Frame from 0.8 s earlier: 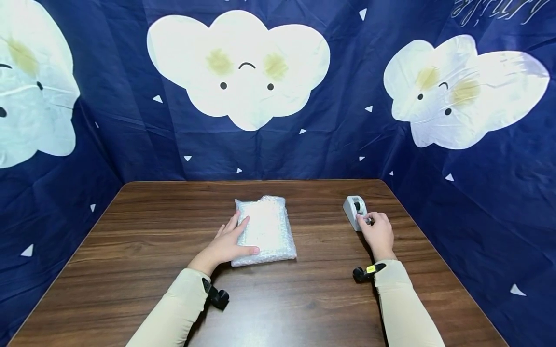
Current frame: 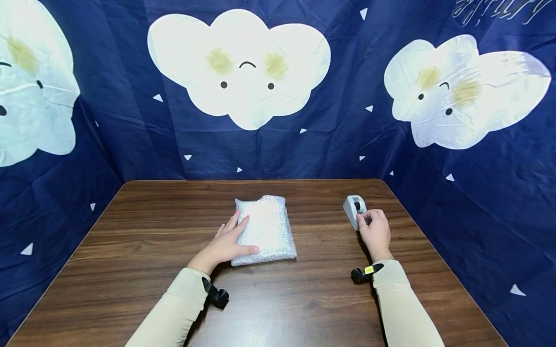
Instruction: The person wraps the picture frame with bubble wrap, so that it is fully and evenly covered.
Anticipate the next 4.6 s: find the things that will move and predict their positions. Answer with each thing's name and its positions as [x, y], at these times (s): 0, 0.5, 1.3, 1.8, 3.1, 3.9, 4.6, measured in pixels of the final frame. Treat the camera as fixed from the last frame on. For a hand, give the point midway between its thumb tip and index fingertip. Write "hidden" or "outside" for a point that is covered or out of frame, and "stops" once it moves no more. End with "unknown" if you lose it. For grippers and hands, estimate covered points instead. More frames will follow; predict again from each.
strip of clear tape: hidden hidden hidden [364, 223] [366, 224] [364, 221] [348, 211]
right hand: [355, 218] [357, 217] [362, 220] [364, 227] [362, 230] [361, 223] [342, 220]

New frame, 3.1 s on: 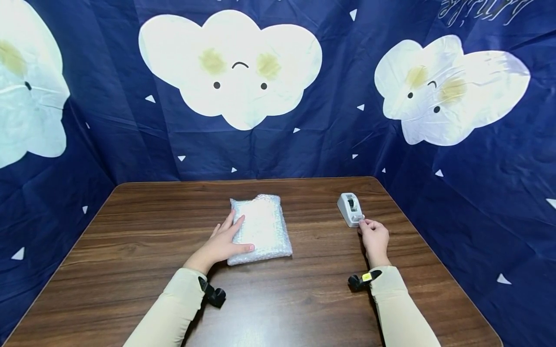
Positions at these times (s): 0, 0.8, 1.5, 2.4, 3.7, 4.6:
strip of clear tape: [360, 221] [357, 217] [342, 208] [304, 202] [264, 205] [261, 207]
right hand: [356, 227] [355, 220] [336, 217] [299, 208] [259, 208] [255, 214]

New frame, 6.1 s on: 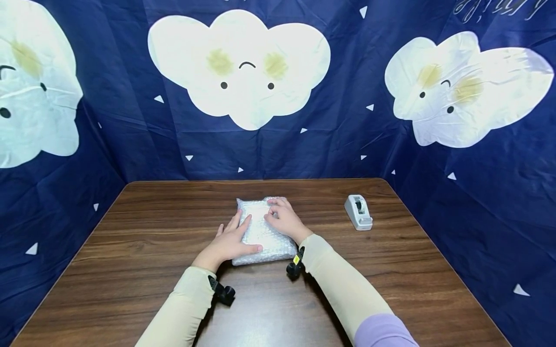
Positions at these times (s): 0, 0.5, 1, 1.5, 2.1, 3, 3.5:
right hand: [261, 219] [261, 220] [261, 220] [262, 222] [272, 220] [264, 210] unknown

